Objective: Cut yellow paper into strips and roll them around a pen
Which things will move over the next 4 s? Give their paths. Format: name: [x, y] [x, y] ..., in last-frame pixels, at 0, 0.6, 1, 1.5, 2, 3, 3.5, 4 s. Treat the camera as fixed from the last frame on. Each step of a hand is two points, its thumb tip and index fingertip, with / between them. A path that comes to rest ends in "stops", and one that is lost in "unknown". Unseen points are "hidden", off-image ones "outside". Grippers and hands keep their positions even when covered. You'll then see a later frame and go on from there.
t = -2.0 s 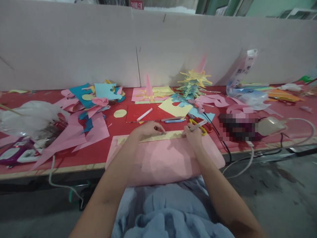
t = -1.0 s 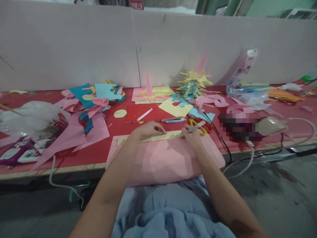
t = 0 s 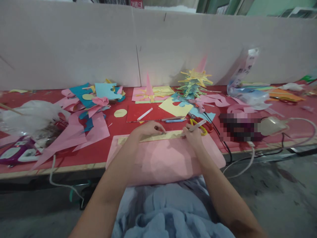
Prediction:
white pen: [198, 125] [199, 125] [199, 125] [199, 125] [197, 125] [194, 129] stops
right hand: [184, 129]/[188, 132] [185, 129]/[189, 132] [186, 128]/[189, 132] [185, 128]/[189, 132] [185, 128]/[189, 133] [178, 126]/[185, 134] stops

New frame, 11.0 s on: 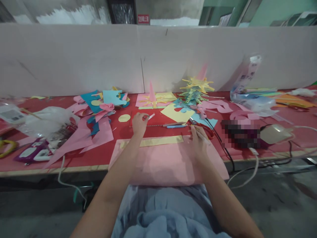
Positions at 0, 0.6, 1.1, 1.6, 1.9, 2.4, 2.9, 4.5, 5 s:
long yellow paper strip: [155, 141] [154, 140] [158, 136] [158, 125] [154, 127] [162, 122] [166, 120] [168, 126] [169, 123]
white pen: [201, 136] [186, 139] [193, 138] [193, 131] [175, 128] hidden hidden [172, 131] [172, 131]
left hand: [151, 118]/[152, 117] [148, 122]/[148, 119] [154, 119]/[155, 118] [159, 124]/[158, 128] [157, 120]/[155, 124] [160, 126]/[160, 128] [158, 122]/[159, 115] [147, 119]/[150, 128] [146, 116]/[152, 120]
right hand: [194, 128]/[192, 127] [179, 133]/[180, 132] [190, 129]/[188, 130] [188, 127]/[190, 123] [180, 130]/[185, 117] [173, 116]/[170, 118] [174, 120]/[175, 120] [189, 123]/[187, 117] [191, 122]/[188, 119]

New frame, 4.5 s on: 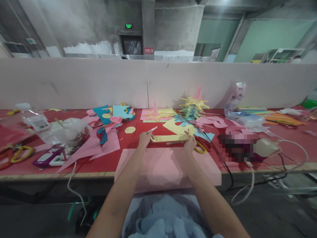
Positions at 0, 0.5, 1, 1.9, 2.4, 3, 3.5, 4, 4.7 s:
long yellow paper strip: [169, 138] [170, 135] [169, 136] [168, 133] [168, 133] [168, 133] [166, 132] [161, 130] [167, 137]
left hand: [152, 131]/[154, 139] [151, 129]/[156, 132] [155, 128]/[155, 130] [149, 126]/[146, 127] [149, 127]/[148, 127] [151, 127]/[149, 127] [152, 131]/[147, 125] [147, 129]/[147, 128] [162, 135]/[163, 128]
right hand: [188, 136]/[186, 131] [190, 135]/[187, 132] [188, 136]/[186, 132] [185, 133]/[184, 133] [186, 132]/[184, 133] [185, 134]/[185, 134] [184, 135]/[183, 129] [177, 136]/[177, 128] [172, 135]/[170, 130]

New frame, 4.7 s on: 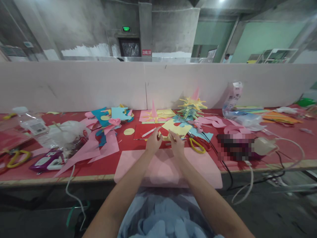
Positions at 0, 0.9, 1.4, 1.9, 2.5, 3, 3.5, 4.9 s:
left hand: [162, 136]/[162, 129] [163, 134]/[163, 132] [164, 135]/[164, 137] [165, 136]/[166, 133] [169, 139]/[168, 130] [168, 139]/[169, 130] [163, 135]/[165, 136] [165, 135]/[164, 138]
right hand: [171, 135]/[169, 131] [170, 135]/[171, 127] [170, 134]/[173, 128] [168, 136]/[169, 140] [169, 135]/[170, 137] [170, 134]/[170, 136] [169, 135]/[169, 138] [170, 134]/[173, 139]

